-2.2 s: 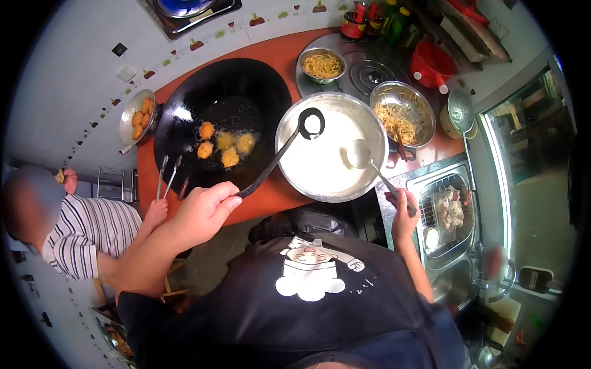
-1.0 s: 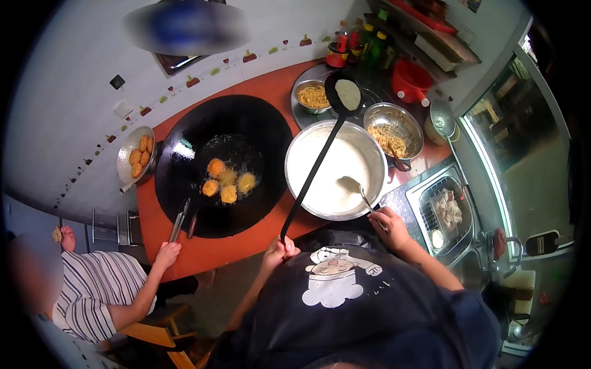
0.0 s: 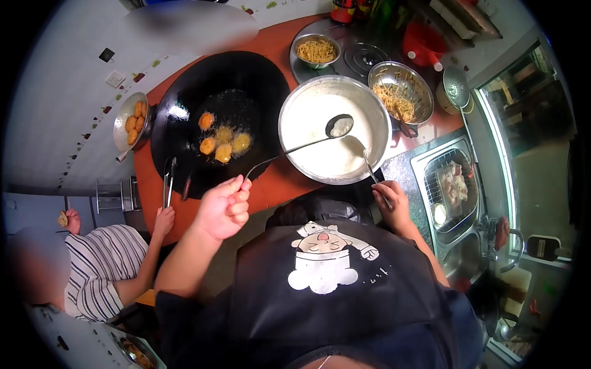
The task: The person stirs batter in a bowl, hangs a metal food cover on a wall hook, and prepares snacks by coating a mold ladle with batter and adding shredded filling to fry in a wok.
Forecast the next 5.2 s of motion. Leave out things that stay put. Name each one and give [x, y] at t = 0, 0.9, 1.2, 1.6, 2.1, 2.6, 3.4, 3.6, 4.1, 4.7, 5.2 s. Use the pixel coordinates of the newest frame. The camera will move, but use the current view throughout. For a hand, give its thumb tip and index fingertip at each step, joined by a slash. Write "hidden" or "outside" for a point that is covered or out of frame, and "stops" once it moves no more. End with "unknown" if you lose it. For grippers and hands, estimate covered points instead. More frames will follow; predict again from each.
long black mold ladle: [301, 147] [324, 145] [326, 151] [327, 143] [354, 118] [395, 87] [381, 94] [371, 103] [340, 119] [360, 124] [368, 119]
pair of brown wooden chopsticks: [402, 121] [402, 121] [402, 121] [402, 121] [402, 121] [408, 112] [418, 98] [422, 88] [435, 96] [431, 104] [433, 103]
left hand: [237, 177]/[241, 188] [260, 185]/[263, 189] [264, 192]/[272, 197] [260, 186]/[266, 191] [324, 107]/[320, 128] [374, 70]/[372, 81] [354, 90]/[347, 93] [351, 118]/[341, 124] [303, 160]/[298, 172] [325, 160]/[320, 169] [332, 152]/[328, 161]
right hand: [377, 194]/[376, 188] [386, 207]/[380, 194] [391, 201]/[384, 190] [398, 193]/[386, 185] [410, 153]/[411, 131] [405, 144]/[399, 106] [413, 92]/[416, 93] [420, 84]/[420, 86] [432, 92]/[434, 94] [434, 96]/[434, 102] [433, 97]/[434, 102]

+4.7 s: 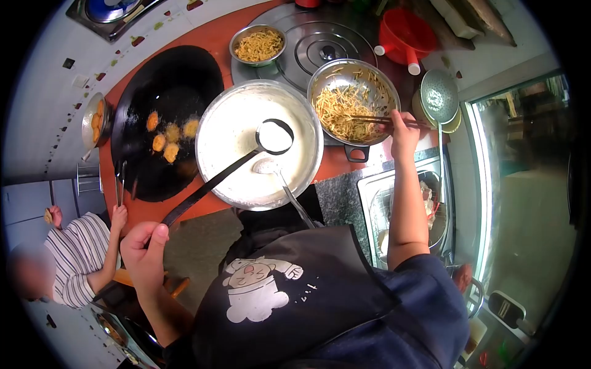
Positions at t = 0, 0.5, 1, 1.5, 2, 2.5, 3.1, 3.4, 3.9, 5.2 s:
long black mold ladle: [229, 171] [241, 165] [236, 162] [243, 159] [237, 161] [245, 165] [248, 164] [247, 163] [265, 154] [273, 152]
pair of brown wooden chopsticks: [388, 121] [385, 123] [383, 133] [386, 127] [366, 132] [391, 128] [357, 132] [383, 132] [406, 124] [385, 110]
left hand: [163, 228]/[162, 234] [172, 219]/[171, 225] [169, 219]/[170, 225] [176, 212]/[175, 219] [174, 216]/[174, 224] [181, 216]/[182, 224] [185, 215]/[184, 225] [184, 216]/[183, 226] [205, 196]/[205, 200] [203, 201]/[202, 208]
right hand: [395, 111]/[393, 119] [387, 114]/[388, 121] [392, 123]/[390, 128] [390, 117]/[391, 126] [369, 123]/[368, 130] [410, 125]/[407, 130] [350, 128]/[359, 131] [397, 122]/[395, 129] [430, 120]/[426, 126] [410, 101]/[405, 106]

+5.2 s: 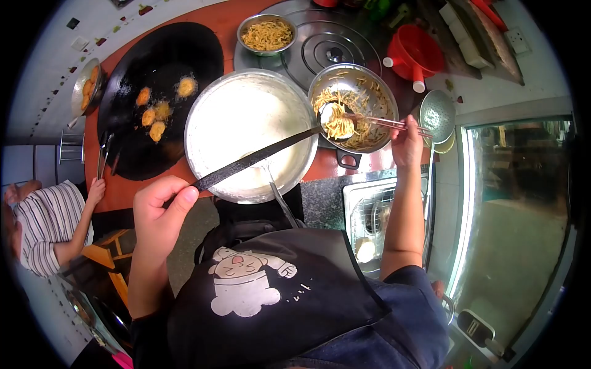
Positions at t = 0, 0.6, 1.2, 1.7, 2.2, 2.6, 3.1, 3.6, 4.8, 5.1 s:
long black mold ladle: [273, 149] [272, 149] [270, 148] [274, 143] [278, 140] [277, 140] [280, 138] [274, 133] [280, 142] [281, 145]
pair of brown wooden chopsticks: [386, 123] [384, 116] [393, 131] [385, 128] [394, 133] [390, 125] [404, 139] [395, 134] [406, 126] [386, 119]
left hand: [193, 191]/[190, 197] [193, 195]/[190, 200] [192, 193]/[188, 199] [193, 189]/[189, 197] [192, 188]/[187, 197] [191, 189]/[186, 199] [188, 190]/[185, 198] [181, 187]/[179, 198] [204, 182]/[202, 190] [207, 187]/[204, 190]
right hand: [412, 117]/[406, 122] [410, 112]/[407, 114] [422, 126]/[418, 127] [408, 122]/[405, 126] [419, 122]/[415, 129] [421, 119]/[416, 123] [417, 134]/[414, 141] [397, 130]/[398, 134] [431, 126]/[426, 131] [408, 112]/[405, 118]

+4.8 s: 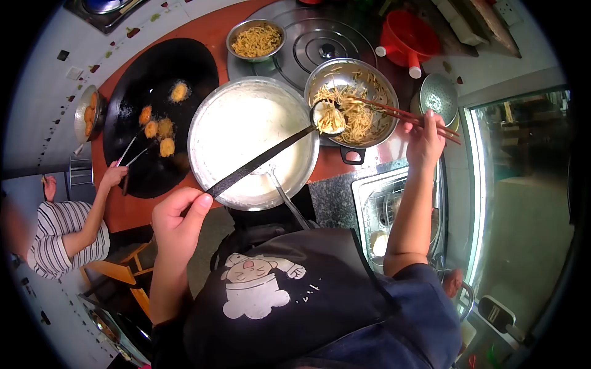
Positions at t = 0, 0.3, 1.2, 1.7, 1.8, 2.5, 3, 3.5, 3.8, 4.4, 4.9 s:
long black mold ladle: [275, 149] [276, 153] [277, 154] [280, 164] [277, 165] [276, 163] [279, 161] [282, 157] [286, 156] [288, 159] [284, 153]
pair of brown wooden chopsticks: [404, 115] [384, 111] [396, 115] [381, 97] [385, 101] [384, 116] [391, 118] [392, 128] [402, 119] [398, 119] [391, 126]
left hand: [206, 197]/[205, 205] [209, 202]/[207, 205] [212, 206]/[207, 207] [214, 213]/[209, 214] [213, 213]/[208, 214] [210, 213]/[205, 216] [210, 213]/[205, 216] [208, 212]/[203, 216] [207, 214]/[202, 218] [210, 215]/[204, 220] [204, 213]/[200, 219]
right hand: [431, 113]/[426, 118] [404, 101]/[402, 107] [421, 108]/[416, 114] [387, 83]/[388, 92] [398, 84]/[398, 96] [408, 103]/[405, 110] [417, 105]/[413, 114] [419, 115]/[415, 122] [422, 113]/[419, 118] [423, 116]/[419, 120] [398, 117]/[398, 125]

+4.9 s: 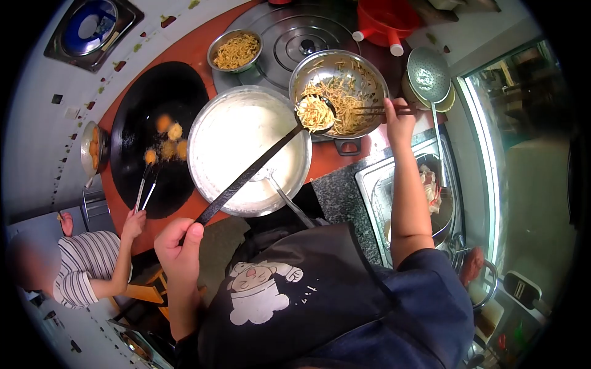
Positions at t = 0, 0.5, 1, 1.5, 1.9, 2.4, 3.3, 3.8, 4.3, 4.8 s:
long black mold ladle: [266, 157] [260, 151] [260, 153] [258, 155] [258, 155] [256, 153] [205, 177] [191, 182] [261, 326] outside
pair of brown wooden chopsticks: [382, 110] [407, 106] [372, 110] [372, 104] [367, 99] [361, 108] [352, 128] [352, 128] [352, 128] hidden
left hand: [198, 225]/[197, 231] [194, 218]/[196, 225] [195, 220]/[196, 227] [194, 222]/[196, 230] [195, 224]/[196, 230] [193, 221]/[195, 229] [158, 235]/[166, 243] [125, 217]/[131, 225] [174, 303]/[172, 296] outside
right hand: [386, 99]/[388, 107] [424, 98]/[419, 104] [381, 103]/[382, 108] [399, 95]/[393, 102] [393, 89]/[388, 97] [385, 93]/[382, 103] [372, 146]/[364, 128] [391, 222]/[403, 213] [256, 329]/[260, 327] [226, 361]/[229, 361]

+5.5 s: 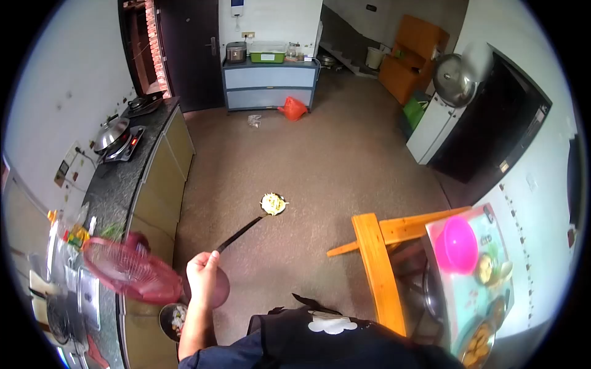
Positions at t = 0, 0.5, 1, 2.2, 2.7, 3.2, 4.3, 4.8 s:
long black mold ladle: [249, 226] [252, 98] [237, 64] [228, 51] [239, 51] [242, 51] [268, 91] [319, 186]
left hand: [215, 253]/[218, 264] [230, 108]/[231, 114] [226, 69]/[228, 71] [228, 45]/[229, 46] [246, 44]/[248, 45] [252, 46]/[254, 45] [296, 85]/[297, 86] [347, 163]/[344, 162]
right hand: [370, 317]/[369, 317] [343, 192]/[344, 194] [299, 102]/[298, 102] [275, 49]/[275, 51] [277, 56]/[278, 57] [279, 46]/[280, 47] [232, 98]/[231, 99] [266, 171]/[263, 173]

